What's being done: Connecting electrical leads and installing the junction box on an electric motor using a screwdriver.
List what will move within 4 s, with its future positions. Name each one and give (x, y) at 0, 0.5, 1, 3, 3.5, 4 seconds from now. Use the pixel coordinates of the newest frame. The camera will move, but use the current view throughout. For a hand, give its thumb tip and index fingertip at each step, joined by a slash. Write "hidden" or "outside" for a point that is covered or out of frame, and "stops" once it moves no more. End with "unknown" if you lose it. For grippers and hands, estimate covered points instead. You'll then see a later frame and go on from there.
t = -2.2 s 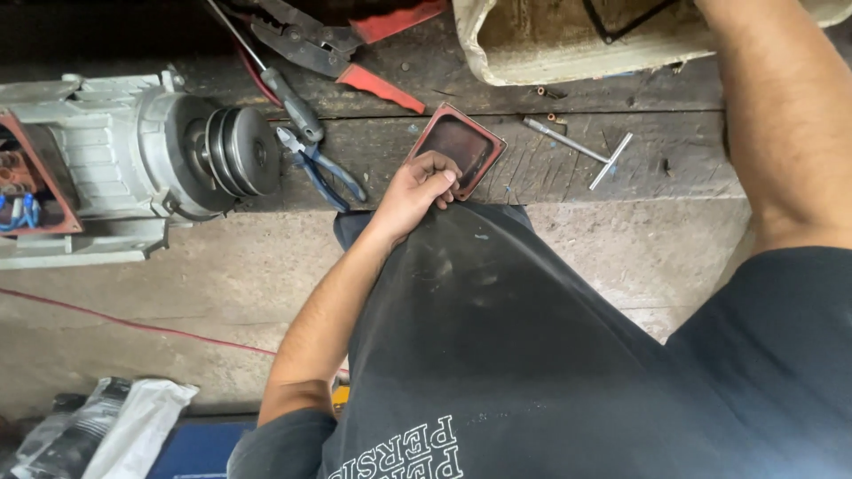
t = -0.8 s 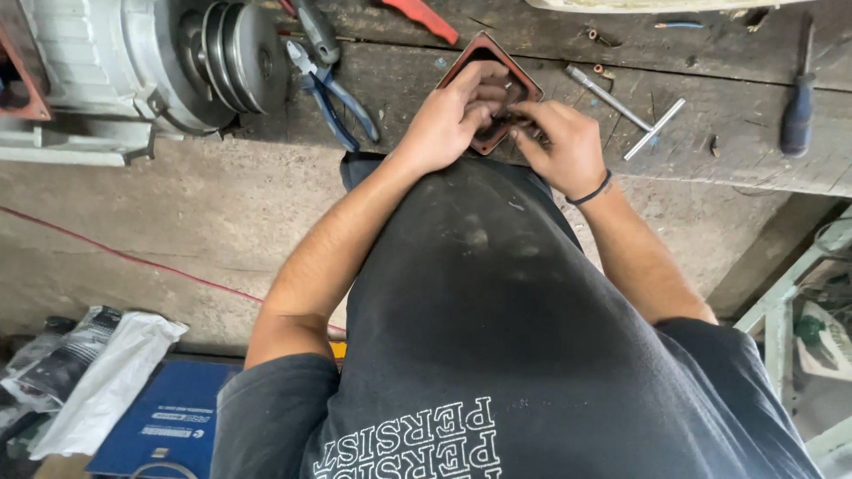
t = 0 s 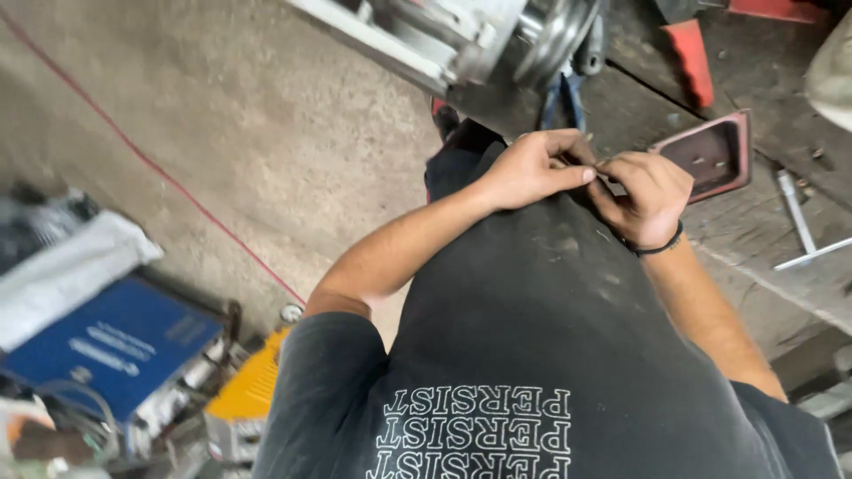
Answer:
gray-handled screwdriver: (592, 33) hidden hidden hidden (605, 50) outside
small metal screw: (596, 172) (518, 177) (431, 183) (438, 54) outside hidden
left hand: (593, 173)/(594, 170) (447, 144)/(450, 154) (427, 185)/(434, 179) (435, 55)/(432, 45) (419, 0)/outside outside
right hand: (587, 174)/(602, 167) (559, 145)/(568, 139) unknown

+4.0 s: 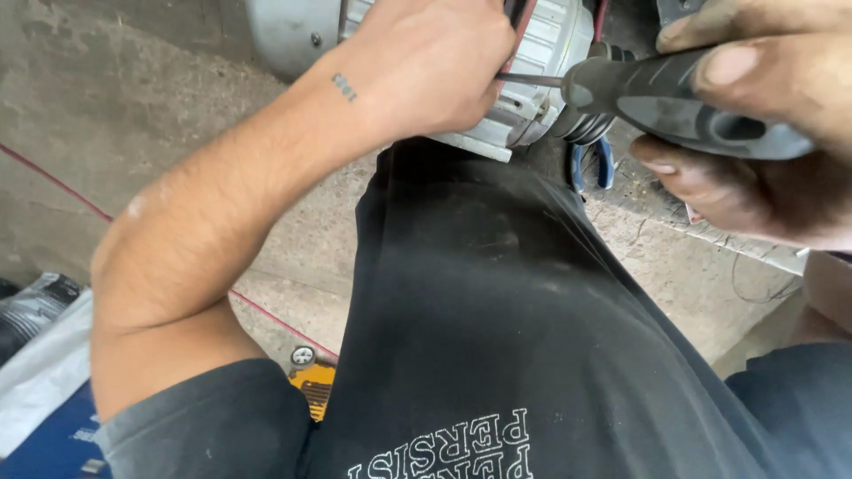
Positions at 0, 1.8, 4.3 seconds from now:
gray-handled screwdriver: (639, 90) (570, 23) (587, 180)
left hand: (489, 72)/(475, 59) (497, 54)/(478, 40) (434, 106)/outside
right hand: (661, 139)/(729, 59) (513, 71)/(516, 26) (622, 195)/(625, 206)

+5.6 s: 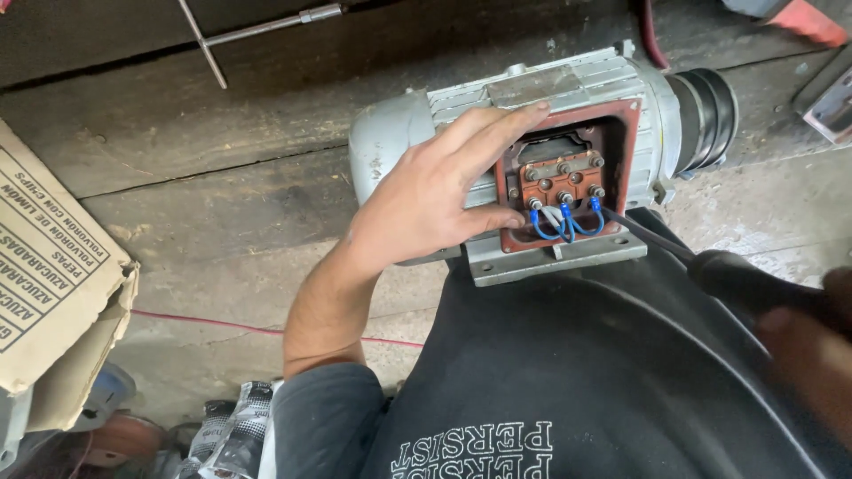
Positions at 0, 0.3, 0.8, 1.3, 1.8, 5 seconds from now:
gray-handled screwdriver: hidden (713, 267) (827, 200) outside (851, 101) hidden
left hand: (524, 221)/(536, 107) (532, 222)/(540, 108) (540, 195)/(544, 88) (721, 269)/(693, 256) outside (555, 153)/(561, 146)

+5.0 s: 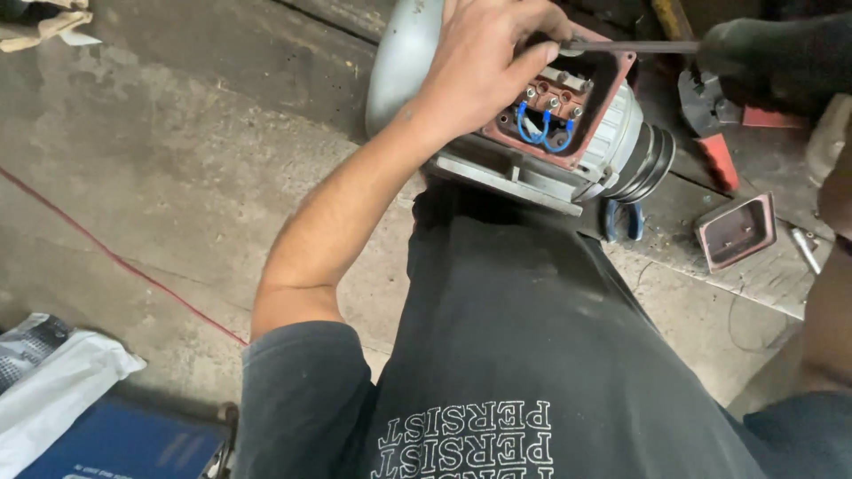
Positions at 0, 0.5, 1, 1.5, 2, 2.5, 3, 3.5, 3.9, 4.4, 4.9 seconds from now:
gray-handled screwdriver: hidden hidden hidden (820, 287) (820, 263) outside outside outside (816, 270) (812, 260) outside
red square junction box cover: (736, 233) (736, 233) (736, 233) (736, 233) (730, 235) (717, 239) stops
small metal screw: (562, 47) (654, 181) (725, 283) (723, 248) (832, 294) (792, 258) (823, 298) (769, 269) (731, 235) (740, 235) (843, 308)
small metal screw: hidden hidden (690, 242) (690, 242) (718, 256) (752, 275) (759, 301) (749, 297) hidden hidden hidden
left hand: (551, 48)/(559, 43) (618, 128)/(609, 127) (730, 287)/(729, 277) (715, 248)/(730, 244) (827, 292)/(843, 286) (790, 261)/(803, 253) (816, 292)/(832, 295) (760, 274)/(772, 269) (727, 236)/(735, 232) (735, 237)/(748, 235) (835, 309)/outside

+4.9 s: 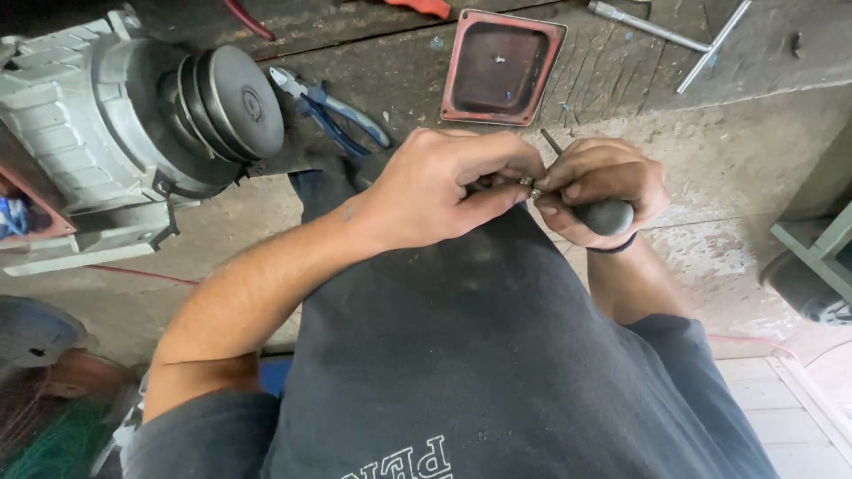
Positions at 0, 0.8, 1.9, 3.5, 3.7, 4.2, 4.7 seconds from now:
gray-handled screwdriver: (595, 206) (580, 80) hidden outside stops
small metal screw: (526, 182) (469, 154) (265, 275) (549, 5) (545, 7) (741, 39) (751, 42)
left hand: (523, 185)/(536, 175) (466, 164)/(474, 141) (221, 299)/(244, 270) (550, 13)/outside (545, 14)/outside (764, 20)/outside (751, 44)/(772, 2)
right hand: (540, 203)/(577, 193) (540, 81)/(560, 73) (291, 278)/(299, 260) outside outside (732, 87)/outside (724, 92)/outside

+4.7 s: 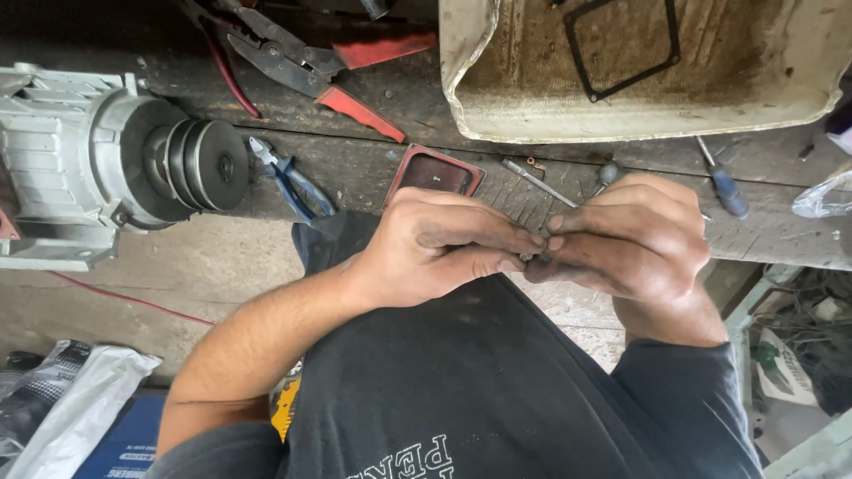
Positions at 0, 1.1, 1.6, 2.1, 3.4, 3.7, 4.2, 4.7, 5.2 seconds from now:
small metal screw: (527, 257) (489, 218) (457, 229) (457, 221) (455, 216) (456, 216) (454, 219) stops
left hand: (519, 262)/(532, 244) (487, 220)/(493, 206) (460, 232)/(470, 222) (456, 221)/(467, 220) (452, 219)/(464, 221) (454, 217)/(466, 218) (453, 220)/(464, 219) (452, 225)/(462, 222) (457, 232)/(456, 221)
right hand: (522, 274)/(552, 243) (540, 117)/(556, 115) unknown

